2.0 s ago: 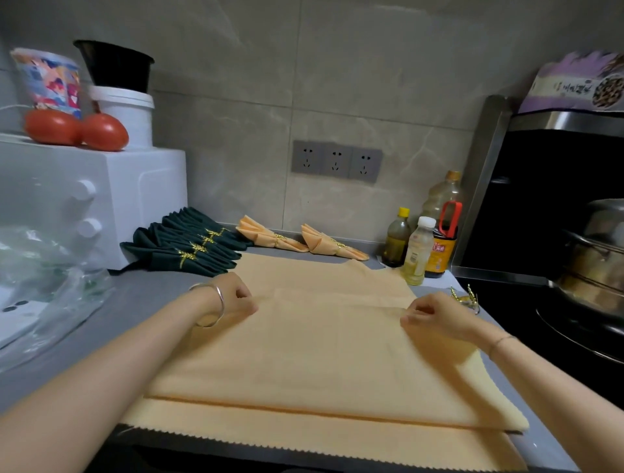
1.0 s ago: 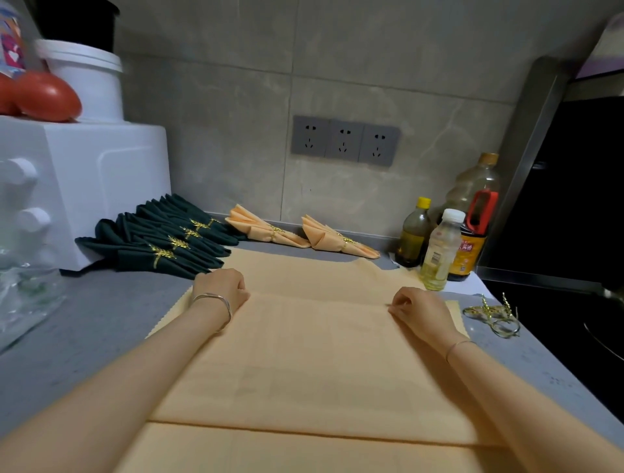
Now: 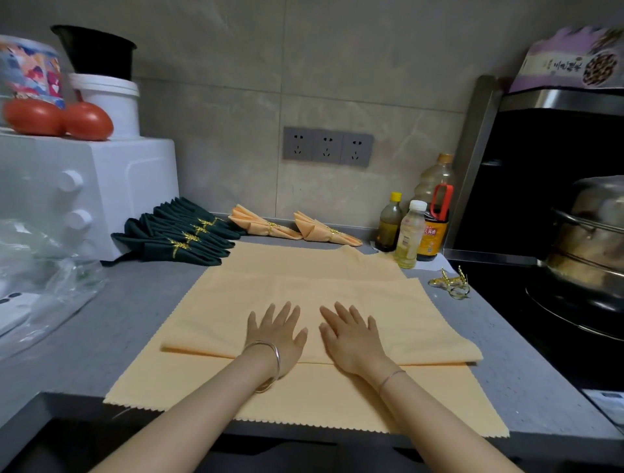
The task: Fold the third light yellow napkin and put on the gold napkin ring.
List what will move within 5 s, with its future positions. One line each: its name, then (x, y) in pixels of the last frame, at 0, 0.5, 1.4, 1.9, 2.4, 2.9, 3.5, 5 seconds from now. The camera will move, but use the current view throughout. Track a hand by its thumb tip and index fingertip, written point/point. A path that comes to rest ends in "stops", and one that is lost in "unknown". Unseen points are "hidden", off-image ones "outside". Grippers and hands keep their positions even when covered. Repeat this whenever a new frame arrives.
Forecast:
light yellow cloth napkin: (314, 320) (322, 319) (304, 323) (308, 320) (320, 323) (332, 323) (334, 322) (330, 327)
left hand: (303, 325)/(296, 302) (261, 316)/(247, 294) (240, 311)/(227, 290) (240, 311)/(227, 289) (226, 290)/(209, 268) (251, 336)/(250, 311) (256, 326)/(254, 305) (264, 315)/(268, 294)
right hand: (325, 321)/(323, 304) (404, 323)/(407, 306) (293, 277)/(308, 272) (235, 271)/(238, 262) (269, 290)/(268, 291) (323, 337)/(312, 334) (322, 342)/(318, 346) (308, 288)/(310, 277)

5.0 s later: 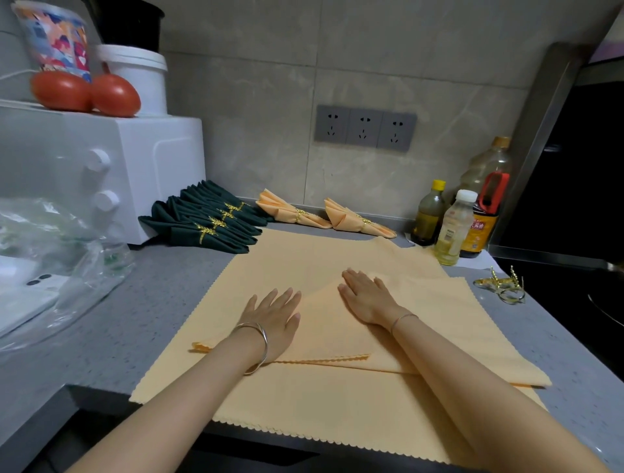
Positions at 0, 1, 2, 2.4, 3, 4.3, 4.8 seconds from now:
left hand: (295, 311)/(299, 287) (354, 317)/(341, 289) (366, 318)/(367, 299) (371, 326)/(365, 299) (370, 327)/(363, 299) (374, 342)/(372, 316) (376, 393)/(376, 360)
right hand: (341, 283)/(342, 270) (412, 277)/(425, 274) (390, 360)/(384, 363) (387, 359)/(383, 368) (372, 295)/(368, 283) (469, 390)/(453, 341) (491, 373)/(459, 349)

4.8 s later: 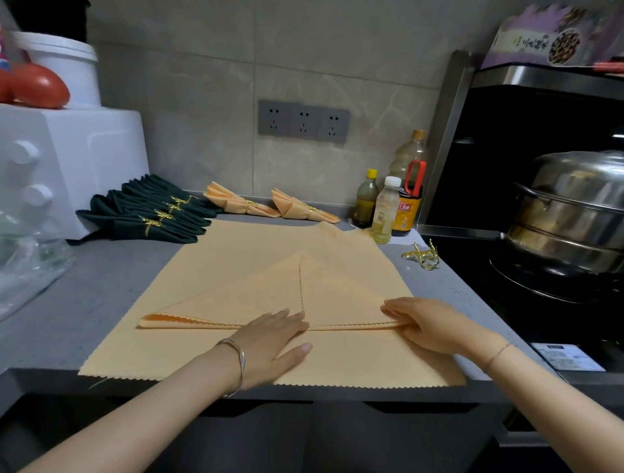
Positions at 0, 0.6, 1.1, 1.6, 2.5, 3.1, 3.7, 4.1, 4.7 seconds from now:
light yellow cloth napkin: (299, 295) (286, 288) (281, 294) (281, 292) (284, 292) (278, 295) (278, 296) (290, 320) (301, 288)
left hand: (309, 344)/(312, 320) (309, 347)/(314, 315) (309, 342)/(313, 321) (317, 348)/(317, 308) (321, 353)/(315, 313) (284, 334)/(288, 306) (274, 304)/(285, 299) (230, 328)/(255, 322) (267, 288)/(254, 299)
right hand: (404, 320)/(381, 306) (320, 221)/(319, 224) (301, 254)/(302, 258) (323, 237)/(320, 235) (357, 295)/(345, 281) (312, 325)/(302, 309) (313, 325)/(309, 329) (347, 331)/(345, 334) (337, 324)/(344, 329)

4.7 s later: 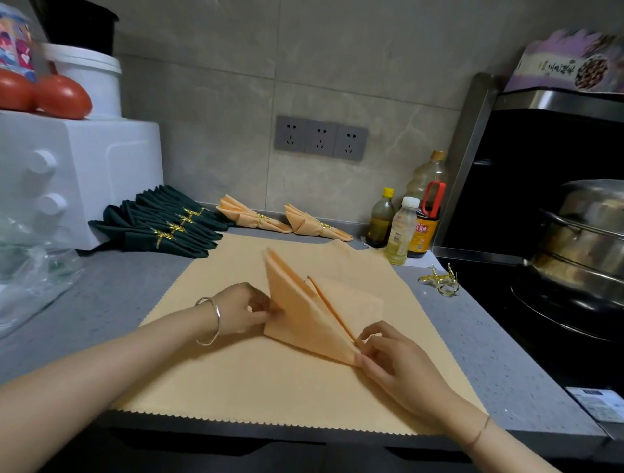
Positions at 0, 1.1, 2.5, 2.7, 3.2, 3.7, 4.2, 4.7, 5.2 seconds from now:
light yellow cloth napkin: (317, 314) (333, 342) (337, 340) (336, 339) (336, 340) (335, 331) (330, 329) (327, 330) (352, 355)
left hand: (279, 311)/(266, 323) (317, 293)/(312, 282) (323, 338)/(332, 313) (323, 340)/(335, 315) (323, 341)/(334, 318) (332, 337)/(335, 321) (325, 337)/(335, 322) (311, 300)/(306, 287) (323, 323)/(298, 292)
right hand: (355, 357)/(362, 363) (367, 307)/(374, 299) (348, 315)/(341, 296) (354, 308)/(349, 292) (368, 370)/(353, 341) (377, 337)/(376, 344) (358, 322)/(369, 333) (357, 325)/(366, 328) (355, 314)/(365, 297)

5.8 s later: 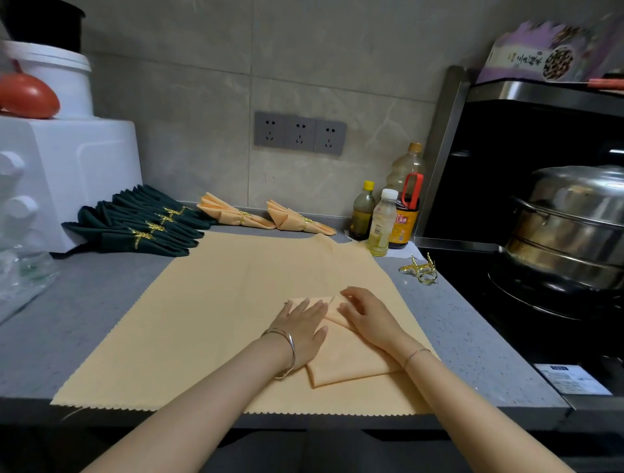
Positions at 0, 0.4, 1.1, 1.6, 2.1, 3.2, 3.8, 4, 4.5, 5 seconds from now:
light yellow cloth napkin: (343, 346) (342, 345) (338, 343) (342, 330) (344, 331) (345, 301) (334, 341) (334, 343) (329, 338) (333, 321)
left hand: (323, 324)/(325, 299) (324, 324)/(326, 299) (328, 388)/(329, 335) (332, 323)/(311, 329) (328, 315)/(340, 293) (331, 319)/(328, 256) (320, 376)/(333, 336) (324, 378)/(334, 337) (323, 352)/(324, 331) (323, 302)/(295, 302)
right hand: (341, 305)/(341, 293) (383, 342)/(363, 331) (381, 376)/(378, 357) (372, 347)/(383, 352) (365, 339)/(357, 323) (361, 309)/(369, 320) (341, 334)/(340, 344) (359, 322)/(357, 316) (361, 356)/(354, 349) (354, 324)/(361, 332)

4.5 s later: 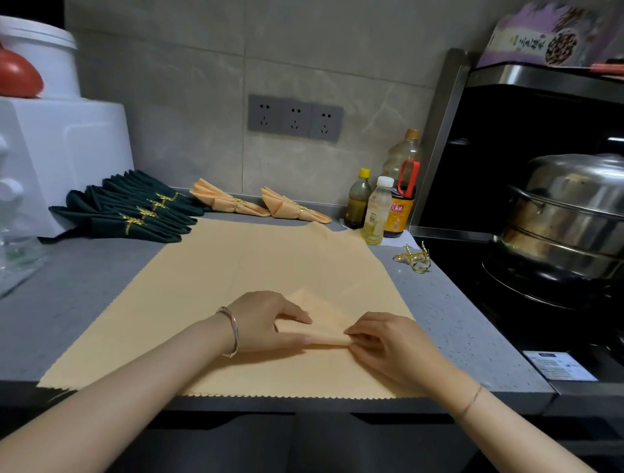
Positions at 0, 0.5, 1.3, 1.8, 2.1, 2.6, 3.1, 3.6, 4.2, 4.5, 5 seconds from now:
light yellow cloth napkin: (320, 324) (325, 308) (330, 302) (346, 265) (346, 263) (337, 261) (341, 269) (334, 268) (325, 267) (310, 254) (240, 203)
gold leaf napkin ring: (420, 262) (420, 262) (420, 262) (420, 262) (422, 261) (395, 263) (361, 268) (351, 268) (343, 266) (330, 254) (256, 203)
left hand: (313, 338)/(315, 318) (315, 289)/(287, 289) (340, 322)/(345, 294) (359, 265)/(361, 255) (360, 263)/(361, 253) (350, 258)/(351, 248) (359, 267)/(361, 257) (361, 278)/(360, 257) (324, 269)/(325, 236) (255, 251)/(247, 222) (238, 257)/(231, 238)
right hand: (351, 342)/(344, 335) (345, 311)/(352, 319) (349, 292)/(369, 301) (412, 264)/(430, 251) (409, 268)/(426, 258) (379, 275)/(384, 257) (355, 283)/(356, 260) (360, 274)/(363, 269) (342, 288)/(343, 260) (321, 267)/(322, 252) (247, 211)/(252, 203)

